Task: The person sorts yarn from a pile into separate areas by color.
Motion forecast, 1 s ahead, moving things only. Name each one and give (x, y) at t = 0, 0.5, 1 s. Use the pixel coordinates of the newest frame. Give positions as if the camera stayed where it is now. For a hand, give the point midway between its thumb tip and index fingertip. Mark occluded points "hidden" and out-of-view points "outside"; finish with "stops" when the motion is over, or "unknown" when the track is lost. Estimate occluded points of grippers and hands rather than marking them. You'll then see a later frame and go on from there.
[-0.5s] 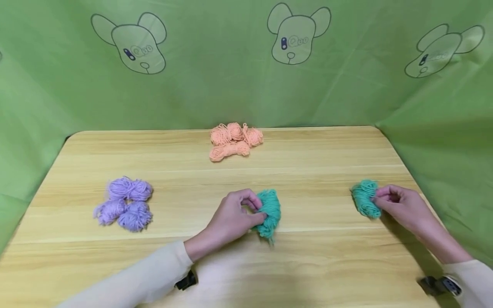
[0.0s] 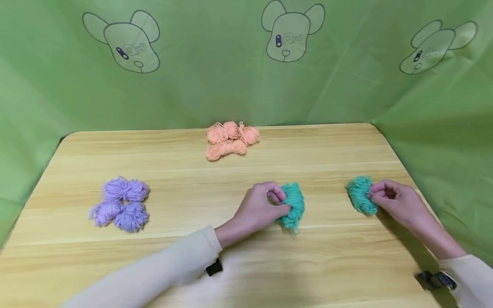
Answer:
teal yarn bundle: (292, 205) (318, 201) (332, 195)
left hand: (299, 204) (326, 201) (338, 195)

